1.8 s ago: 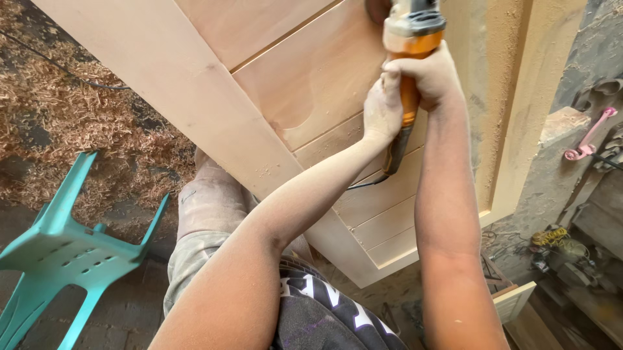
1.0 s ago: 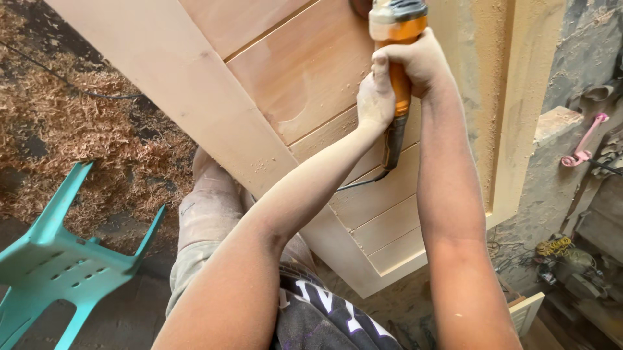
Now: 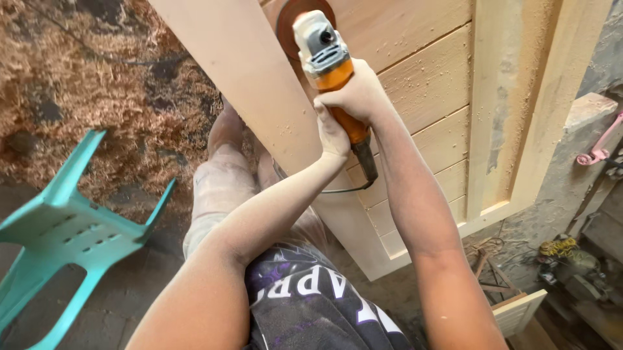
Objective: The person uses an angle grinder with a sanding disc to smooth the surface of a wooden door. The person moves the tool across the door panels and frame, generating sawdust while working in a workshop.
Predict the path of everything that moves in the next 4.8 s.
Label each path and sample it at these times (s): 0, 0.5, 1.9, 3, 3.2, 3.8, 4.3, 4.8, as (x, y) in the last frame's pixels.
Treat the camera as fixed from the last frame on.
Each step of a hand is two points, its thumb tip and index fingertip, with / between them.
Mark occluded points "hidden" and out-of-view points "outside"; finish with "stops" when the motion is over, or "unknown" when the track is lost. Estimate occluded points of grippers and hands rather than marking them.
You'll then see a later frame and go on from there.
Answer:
orange corded angle grinder: (335, 80) (339, 122) (407, 70) (431, 1) (429, 49) outside (442, 79) (412, 87)
left hand: (316, 105)/(339, 95) (322, 146)/(336, 130) (382, 93)/(394, 99) (399, 24)/(403, 48) (405, 65)/(404, 81) outside (421, 92)/(416, 105) (391, 103)/(395, 113)
right hand: (320, 100)/(325, 82) (320, 139)/(327, 114) (390, 88)/(395, 71) (413, 25)/(415, 4) (414, 66)/(415, 52) outside (428, 92)/(433, 73) (398, 102)/(402, 88)

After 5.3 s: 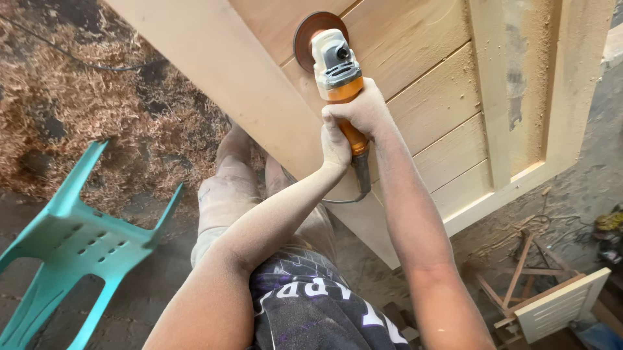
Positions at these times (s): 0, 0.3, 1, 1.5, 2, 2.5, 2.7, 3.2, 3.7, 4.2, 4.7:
orange corded angle grinder: (344, 94) (321, 87) (331, 121) (289, 64) (345, 144) (349, 143) (335, 129) (306, 98) (305, 101) (320, 118) (388, 57)
left hand: (327, 120)/(351, 122) (310, 118)/(334, 113) (316, 143)/(329, 130) (272, 97)/(295, 83) (333, 166)/(343, 153) (335, 168)/(346, 154) (322, 153)/(336, 137) (291, 130)/(309, 114) (291, 131)/(306, 115) (305, 142)/(318, 128) (365, 77)/(381, 91)
right hand: (327, 114)/(332, 97) (309, 115)/(314, 97) (315, 139)/(321, 116) (274, 85)/(281, 66) (332, 163)/(338, 137) (335, 162)/(342, 135) (321, 147)/(326, 120) (295, 123)/(302, 100) (291, 123)/(298, 95) (306, 139)/(312, 111) (371, 72)/(372, 56)

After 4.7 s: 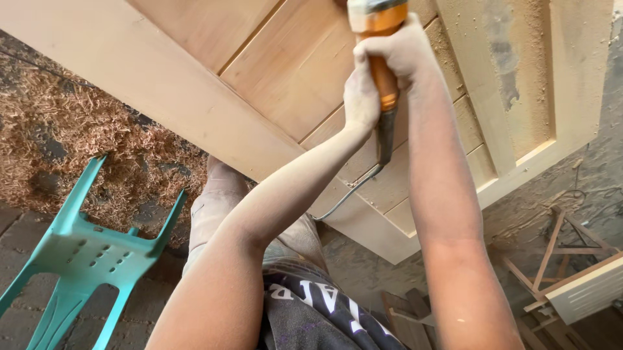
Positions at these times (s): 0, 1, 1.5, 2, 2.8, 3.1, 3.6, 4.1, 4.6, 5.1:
orange corded angle grinder: (380, 31) (409, 40) (396, 41) (357, 15) (356, 102) (340, 105) (330, 97) (321, 85) (398, 40) (440, 65)
left hand: (356, 57)/(377, 70) (377, 54)/(391, 78) (364, 53)/(379, 76) (322, 36)/(338, 43) (331, 125)/(341, 110) (323, 131)/(337, 112) (309, 124)/(333, 105) (304, 119)/(323, 96) (367, 65)/(386, 81) (407, 81)/(418, 93)
right hand: (360, 50)/(360, 33) (390, 56)/(393, 37) (382, 55)/(381, 40) (342, 38)/(341, 23) (344, 129)/(352, 106) (330, 137)/(344, 105) (325, 125)/(330, 98) (310, 117)/(320, 90) (372, 59)/(388, 37) (424, 81)/(430, 58)

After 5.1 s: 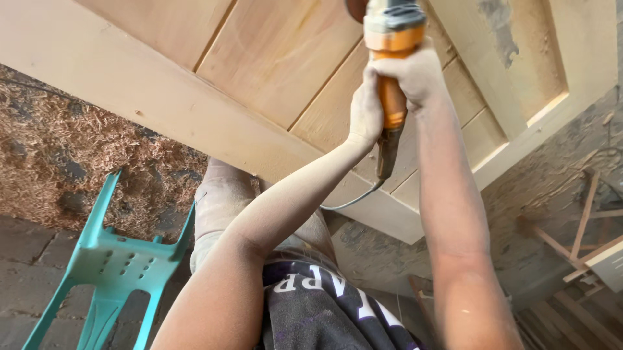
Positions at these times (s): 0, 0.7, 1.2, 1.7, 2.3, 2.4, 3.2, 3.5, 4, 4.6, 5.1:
orange corded angle grinder: (393, 51) (455, 208) (471, 270) (478, 272) (555, 240) (578, 225) outside outside outside (507, 22) outside
left hand: (367, 73)/(387, 85) (333, 244)/(328, 228) (231, 189)/(225, 190) (285, 191)/(268, 192) (380, 170)/(366, 168) (388, 167)/(373, 164) (457, 154)/(453, 143) (421, 130)/(394, 146) (429, 127)/(398, 144) stops
right hand: (375, 65)/(377, 44) (458, 205)/(454, 189) (478, 270)/(471, 256) (484, 271)/(479, 259) (556, 239)/(552, 227) (578, 224)/(574, 211) outside (620, 58)/(613, 51) outside (490, 42)/(482, 25) outside

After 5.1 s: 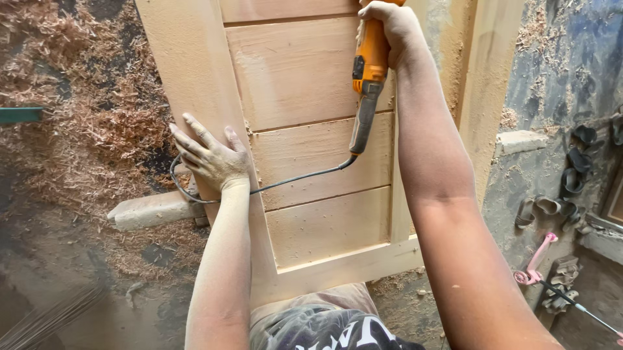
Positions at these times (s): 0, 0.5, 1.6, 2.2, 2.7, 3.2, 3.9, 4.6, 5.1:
orange corded angle grinder: (375, 35) (330, 29) (337, 42) (270, 32) (271, 37) (283, 67) (380, 48) (299, 41) (382, 31)
right hand: (366, 15)/(366, 12) outside/(319, 3) (323, 29)/(326, 28) (245, 21)/(255, 11) (242, 15)/(249, 7) (262, 73)/(269, 69) (371, 23)/(373, 26) outside/(311, 6) outside/(383, 2)

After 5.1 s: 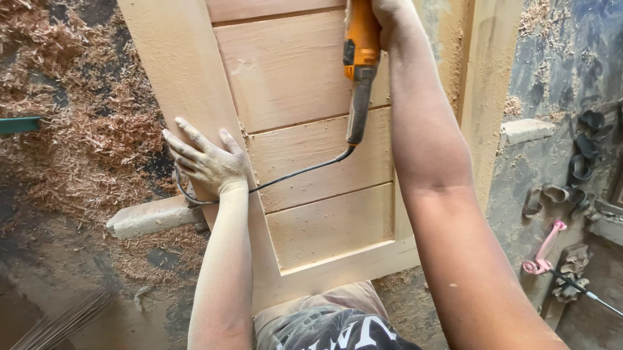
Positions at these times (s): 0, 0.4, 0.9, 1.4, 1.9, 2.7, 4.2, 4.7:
orange corded angle grinder: (363, 25) (283, 37) (359, 37) (364, 81) (380, 231) (329, 246) (304, 154) (298, 165)
left hand: (221, 130)/(176, 120) (222, 130)/(176, 121) (223, 132)/(178, 123) (218, 128)/(171, 119) (266, 192)/(263, 173) (128, 231)/(105, 237) (213, 0)/outside unknown
right hand: outside outside (351, 7)/(351, 9) (344, 88)/(347, 80) (379, 228)/(370, 216) (327, 242)/(325, 229) (297, 149)/(307, 136) (289, 162)/(301, 147)

